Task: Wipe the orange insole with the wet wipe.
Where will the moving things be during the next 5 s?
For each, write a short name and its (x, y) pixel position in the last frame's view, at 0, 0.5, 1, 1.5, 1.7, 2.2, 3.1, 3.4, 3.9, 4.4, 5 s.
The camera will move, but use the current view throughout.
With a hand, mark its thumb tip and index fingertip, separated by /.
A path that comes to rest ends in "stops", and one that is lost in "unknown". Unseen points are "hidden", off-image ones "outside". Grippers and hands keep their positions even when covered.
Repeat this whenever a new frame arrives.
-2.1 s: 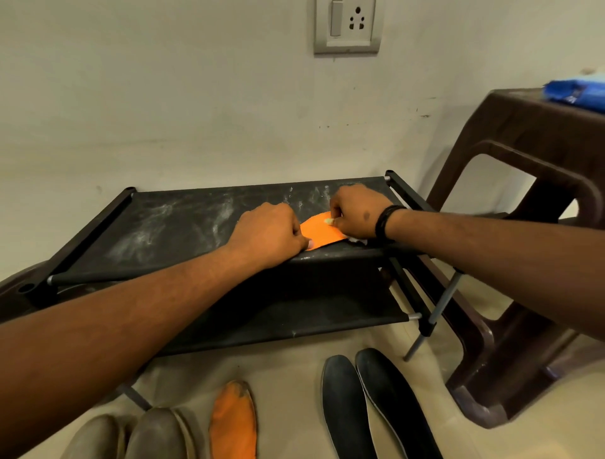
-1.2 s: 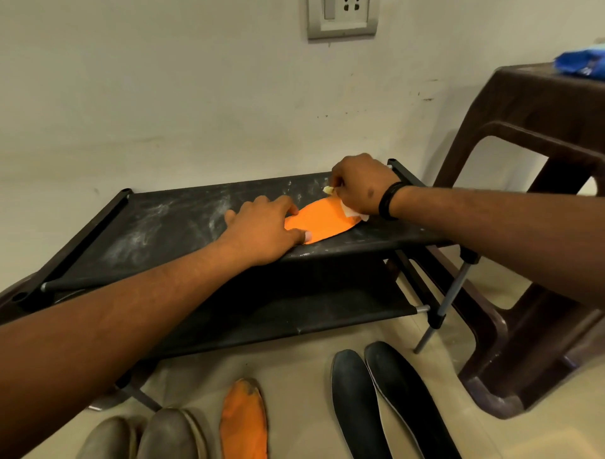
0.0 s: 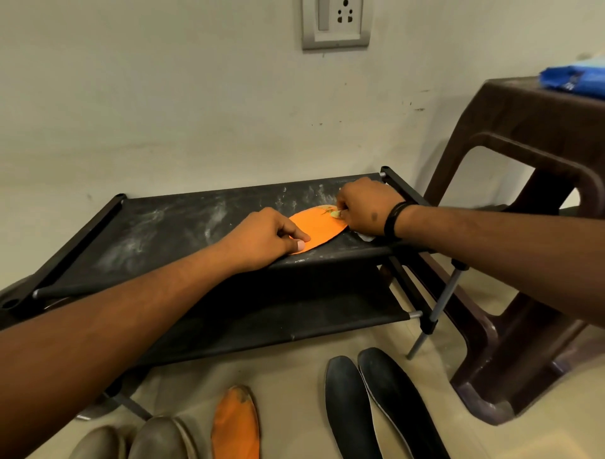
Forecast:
orange insole: (310, 229) (304, 233) (309, 237) (309, 238) (309, 233) (302, 238) (307, 233) stops
white wet wipe: (337, 215) (315, 228) (308, 225) (301, 219) (310, 210) (304, 231) (333, 214) (352, 219) (355, 226) (349, 230) (343, 231)
left hand: (302, 244)/(309, 238) (302, 242)/(307, 237) (304, 242)/(308, 238) (305, 242)/(306, 240) (304, 242)/(304, 241) (302, 244)/(296, 247) stops
right hand: (339, 214)/(344, 219) (317, 226)/(322, 228) (318, 218)/(324, 223) (311, 221)/(315, 227) (311, 211)/(318, 217) (311, 229)/(317, 234) (340, 215)/(341, 222) (335, 205)/(339, 209) (331, 209)/(338, 214) (327, 217)/(335, 221) (330, 215)/(329, 213)

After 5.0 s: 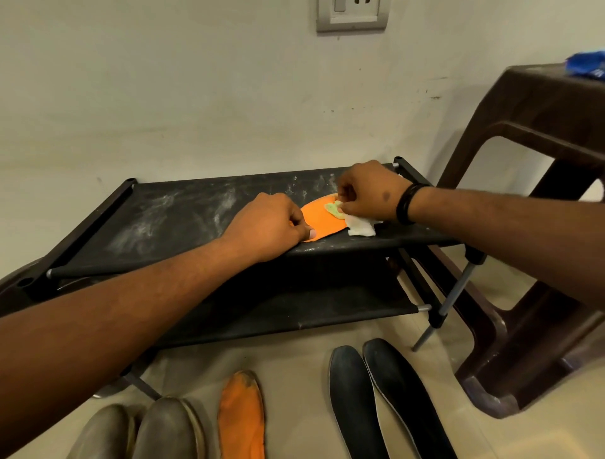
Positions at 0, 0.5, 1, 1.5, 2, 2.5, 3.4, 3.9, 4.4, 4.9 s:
orange insole: (317, 220) (318, 218) (319, 218) (316, 219) (314, 221) (316, 219) (302, 232) (293, 211) (297, 312) (296, 394)
white wet wipe: (354, 221) (341, 203) (340, 204) (335, 217) (331, 231) (334, 233) (331, 189) (353, 169) (348, 355) outside
left hand: (314, 229)/(305, 234) (315, 229)/(305, 232) (316, 230)/(306, 232) (315, 233)/(300, 239) (318, 233)/(303, 239) (318, 233)/(301, 240) (312, 218)/(286, 211) (313, 162)/(294, 196) (279, 380)/(286, 398) outside
right hand: (340, 204)/(340, 202) (350, 202)/(342, 202) (342, 206)/(337, 205) (314, 217)/(310, 221) (341, 215)/(332, 218) (339, 223)/(335, 226) (342, 179)/(327, 178) (344, 127)/(327, 122) (323, 336)/(328, 353) outside

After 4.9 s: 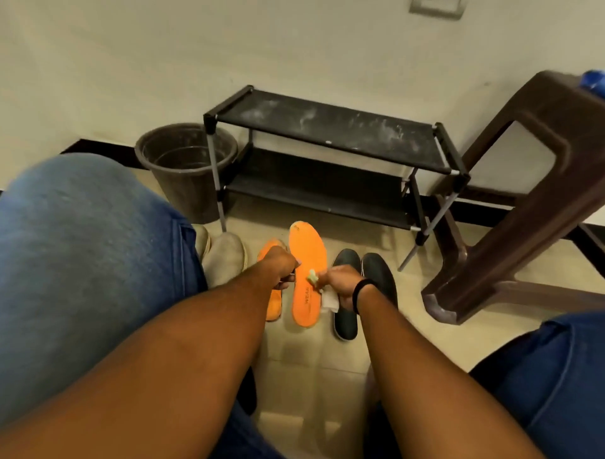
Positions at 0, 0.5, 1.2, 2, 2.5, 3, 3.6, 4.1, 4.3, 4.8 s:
orange insole: (307, 271) (314, 295) (307, 281) (307, 275) stops
orange insole: (271, 293) (271, 293) (271, 293) (272, 281) (290, 218) (368, 171) (353, 140) (346, 173) (345, 174) (361, 167)
white wet wipe: (323, 292) (318, 295) (315, 287) (293, 293) (325, 244) (406, 122) (418, 93) (386, 124) (392, 125) (386, 138)
left hand: (297, 263)/(295, 266) (305, 296)/(303, 298) (288, 287)/(290, 282) (273, 284)/(267, 288) (292, 227)/(276, 208) (388, 135)/(388, 138) (368, 95)/(370, 97) (358, 141)/(355, 136) (356, 141)/(352, 137) (360, 145)/(358, 136)
right hand: (314, 293)/(313, 287) (319, 294)/(323, 297) (316, 292)/(317, 286) (288, 291)/(288, 288) (313, 232)/(314, 236) (418, 122)/(409, 126) (427, 93)/(420, 87) (395, 125)/(391, 126) (400, 126)/(400, 130) (393, 137)/(389, 136)

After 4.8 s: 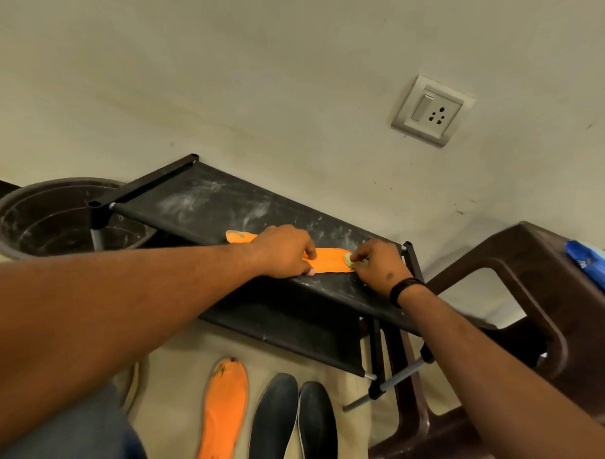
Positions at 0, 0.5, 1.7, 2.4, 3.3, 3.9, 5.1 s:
white wet wipe: (349, 259) (344, 268) (343, 255) (339, 255) (319, 265) (328, 254) (338, 245)
left hand: (314, 270)/(315, 253) (316, 269)/(308, 258) (297, 256)/(306, 259) (308, 264)/(287, 276) (305, 298)/(292, 270) (302, 295)/(291, 274) (297, 264)/(304, 261)
right hand: (357, 261)/(352, 257) (348, 267)/(347, 270) (344, 256)/(340, 252) (346, 257)/(342, 255) (331, 264)/(327, 262) (330, 259)/(324, 255) (341, 248)/(336, 246)

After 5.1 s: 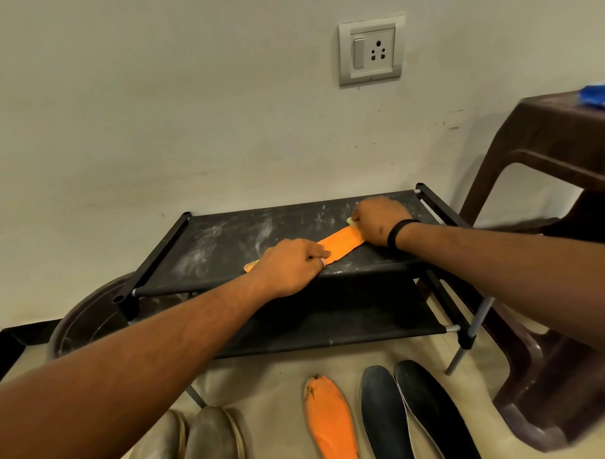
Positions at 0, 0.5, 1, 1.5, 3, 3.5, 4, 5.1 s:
orange insole: (333, 246) (328, 260) (332, 246) stops
white wet wipe: (352, 221) (320, 246) (362, 233) (343, 251) (355, 223) (364, 234) (342, 243) (349, 225)
right hand: (356, 223)/(351, 224) (335, 246)/(335, 255) (363, 229)/(355, 233) (351, 249)/(347, 253) (360, 221)/(356, 216) (369, 229)/(369, 230) (354, 236)/(346, 233) (358, 223)/(354, 221)

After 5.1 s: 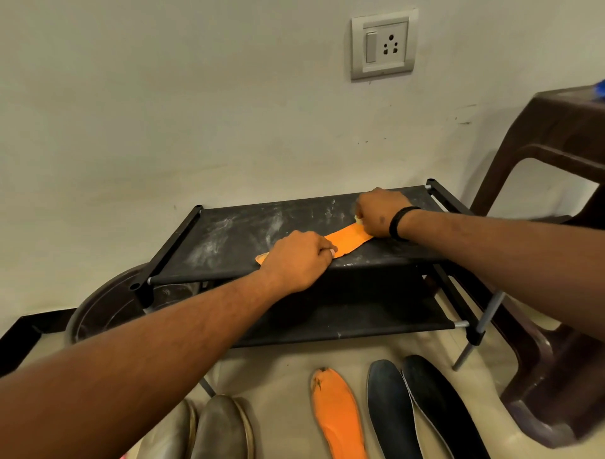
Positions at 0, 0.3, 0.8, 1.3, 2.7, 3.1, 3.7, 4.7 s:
orange insole: (339, 241) (338, 243) (339, 242) (338, 241) (351, 245) (340, 244) (337, 245) (331, 248)
white wet wipe: (358, 220) (355, 235) (359, 221) (357, 225) (382, 229) (366, 234) (364, 243) (342, 253)
left hand: (329, 248)/(335, 247) (327, 248)/(335, 247) (324, 248)/(334, 246) (334, 246)/(321, 231) (323, 249)/(316, 233) (316, 244)/(305, 233) (313, 254)/(321, 249) (316, 254)/(317, 254)
right hand: (367, 218)/(363, 216) (367, 228)/(360, 228) (370, 220)/(368, 220) (358, 219)/(355, 221) (389, 225)/(384, 228) (370, 226)/(363, 228) (368, 234)/(363, 238) (345, 247)/(341, 250)

